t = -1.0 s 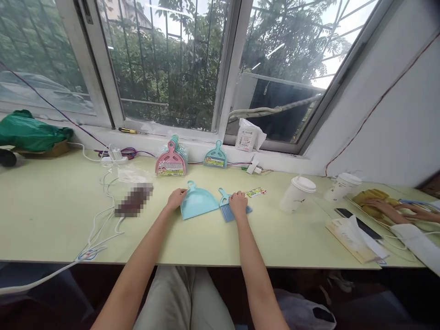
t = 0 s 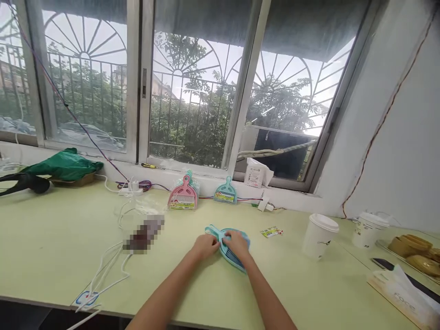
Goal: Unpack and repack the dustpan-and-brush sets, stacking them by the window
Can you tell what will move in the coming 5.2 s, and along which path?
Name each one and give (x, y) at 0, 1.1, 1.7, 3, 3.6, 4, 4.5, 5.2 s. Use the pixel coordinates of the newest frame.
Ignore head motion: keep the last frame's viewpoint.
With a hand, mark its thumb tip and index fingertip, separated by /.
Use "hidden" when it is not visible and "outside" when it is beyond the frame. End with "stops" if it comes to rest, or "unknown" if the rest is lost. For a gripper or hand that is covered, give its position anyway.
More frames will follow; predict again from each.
teal dustpan: (232, 247) (240, 249) (227, 229) (211, 220) (225, 228) (223, 225) (226, 221) (236, 219)
teal brush with blue bristles: (232, 247) (239, 251) (227, 230) (211, 221) (225, 229) (223, 226) (226, 222) (236, 219)
colourful paper label: (272, 232) (272, 232) (272, 232) (239, 245) (228, 237) (226, 233) (230, 230) (240, 225)
left hand: (219, 242)/(215, 249) (220, 240)/(224, 241) (227, 237)/(220, 227) (206, 217)/(203, 216) (224, 232)/(219, 224) (222, 231)/(217, 222) (224, 230)/(220, 220) (170, 210)/(168, 211)
right hand: (227, 237)/(226, 235) (228, 242)/(228, 242) (252, 221)/(249, 218) (251, 243)/(252, 239) (235, 231)/(238, 232) (241, 224)/(248, 221) (233, 228)/(235, 226) (242, 227)/(244, 225)

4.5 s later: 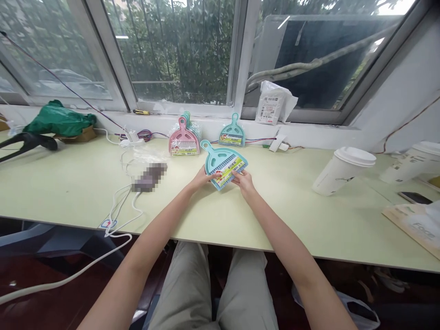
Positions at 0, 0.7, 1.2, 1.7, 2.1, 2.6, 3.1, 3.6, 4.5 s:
teal dustpan: (223, 164) (236, 162) (244, 161) (240, 164) (231, 172) (224, 162) (227, 160) (230, 158) (236, 152)
teal brush with blue bristles: (223, 165) (236, 162) (244, 161) (240, 164) (231, 172) (224, 162) (227, 161) (230, 159) (236, 154)
colourful paper label: (228, 172) (241, 166) (248, 167) (247, 167) (238, 173) (229, 169) (230, 167) (233, 167) (236, 166)
clear plastic bag: (146, 156) (145, 159) (210, 155) (204, 164) (200, 163) (209, 149) (215, 153) (222, 153) (234, 151)
left hand: (219, 173)/(217, 163) (166, 157)/(164, 159) (196, 159)/(204, 153) (204, 173)/(202, 171) (196, 167)/(198, 168) (203, 159)/(183, 145) (218, 167)/(224, 165) (223, 169)/(225, 165) (228, 173)/(225, 162)
right hand: (231, 170)/(234, 169) (242, 169)/(245, 167) (249, 169)/(252, 168) (249, 170)/(250, 167) (241, 174)/(243, 173) (231, 170)/(233, 168) (232, 167)/(236, 166) (235, 167)/(240, 165) (240, 164)/(246, 160)

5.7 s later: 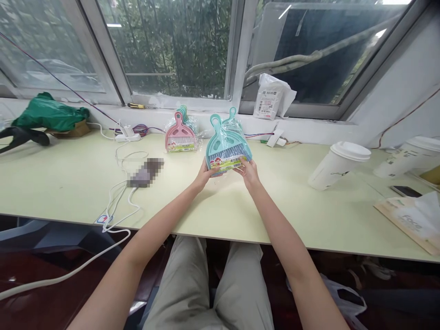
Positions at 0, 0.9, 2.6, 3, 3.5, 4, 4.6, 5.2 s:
teal dustpan: (227, 148) (227, 151) (223, 165) (229, 152) (230, 130) (228, 128) stops
teal brush with blue bristles: (227, 150) (226, 152) (224, 165) (229, 153) (230, 132) stops
colourful paper label: (228, 163) (228, 161) (224, 173) (229, 160) (230, 138) (227, 135) (226, 138) (227, 139)
clear plastic bag: (227, 149) (227, 152) (222, 167) (229, 152) (230, 130) (228, 129) stops
left hand: (221, 167)/(216, 157) (221, 168)/(217, 157) (218, 166)/(217, 163) (224, 171)/(214, 148) (218, 142)/(219, 132) (217, 138)/(215, 129) (216, 147)/(216, 135) (171, 140)/(163, 132)
right hand: (239, 157)/(242, 156) (236, 160)/(238, 158) (235, 170)/(240, 161) (241, 163)/(249, 156) (240, 142)/(246, 139) (236, 138)/(246, 130) (236, 142)/(250, 132) (223, 171)/(221, 164)

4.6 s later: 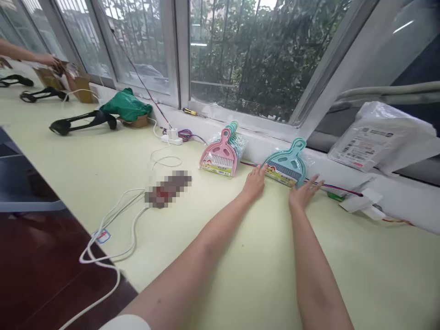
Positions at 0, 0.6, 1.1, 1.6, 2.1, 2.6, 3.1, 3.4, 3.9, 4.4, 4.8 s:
pink dustpan: (220, 156) (222, 156) (222, 160) (229, 171) (264, 214) (246, 192) (250, 186) (243, 184) (266, 201) (269, 205) (269, 201)
pink brush with white bristles: (220, 158) (222, 158) (221, 162) (230, 170) (263, 218) (247, 192) (252, 189) (245, 186) (266, 205) (270, 209) (269, 205)
colourful paper label: (217, 169) (221, 170) (220, 173) (235, 200) (263, 250) (263, 272) (261, 277) (300, 267) (341, 290) stops
clear plastic bag: (220, 157) (222, 157) (221, 161) (229, 172) (263, 218) (246, 196) (250, 191) (244, 190) (266, 209) (270, 213) (270, 210)
left hand: (260, 181)/(266, 166) (210, 156)/(204, 145) (210, 159)/(205, 156) (220, 166)/(220, 165) (251, 215)/(249, 209) (242, 206)/(240, 201) (243, 208)/(239, 191) (240, 207)/(235, 186) (254, 228)/(255, 204) (255, 235)/(257, 200) (254, 227)/(253, 195)
right hand: (291, 182)/(320, 178) (262, 223)/(261, 209) (262, 221)/(263, 210) (263, 221)/(264, 211) (283, 235)/(279, 231) (270, 230)/(265, 230) (257, 234)/(255, 223) (317, 243)/(315, 231) (285, 229)/(280, 223) (288, 232)/(289, 224) (282, 232)/(284, 227)

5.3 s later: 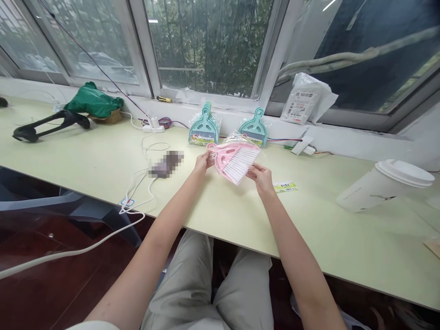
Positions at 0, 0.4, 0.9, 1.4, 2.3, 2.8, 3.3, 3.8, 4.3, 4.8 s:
pink dustpan: (234, 159) (228, 166) (247, 155) (245, 159) (256, 160) (222, 155) (222, 168) (240, 173) (251, 184) (251, 184)
pink brush with white bristles: (235, 161) (230, 167) (248, 157) (246, 162) (253, 168) (263, 172) (267, 185) (249, 185) stops
clear plastic bag: (232, 155) (223, 149) (172, 145) (164, 152) stops
left hand: (211, 148)/(215, 152) (218, 143)/(214, 138) (162, 136)/(148, 131) (239, 152)/(238, 149) (244, 160)/(251, 151) (211, 148)/(214, 141) (211, 158)/(210, 161) (230, 169)/(227, 173) (235, 174)/(239, 174) (235, 175)/(235, 177)
right hand: (248, 165)/(249, 164) (244, 169)/(243, 166) (258, 164)/(259, 162) (264, 164)/(267, 160) (259, 157)/(261, 162) (270, 161)/(272, 165) (267, 175)/(274, 180) (252, 173)/(254, 175) (244, 175)/(245, 176) (243, 176)/(244, 179)

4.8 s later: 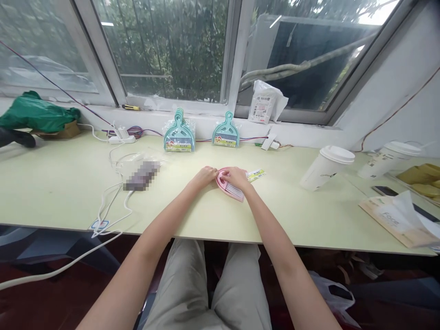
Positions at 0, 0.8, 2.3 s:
pink dustpan: (230, 183) (211, 158) (215, 167)
pink brush with white bristles: (231, 185) (211, 160) (215, 170)
colourful paper label: (255, 175) (238, 161) (229, 175)
left hand: (215, 177)/(215, 179) (207, 161)/(207, 156) (213, 167)/(214, 163)
right hand: (222, 177)/(223, 180) (249, 168)/(254, 169) (231, 165)/(230, 166)

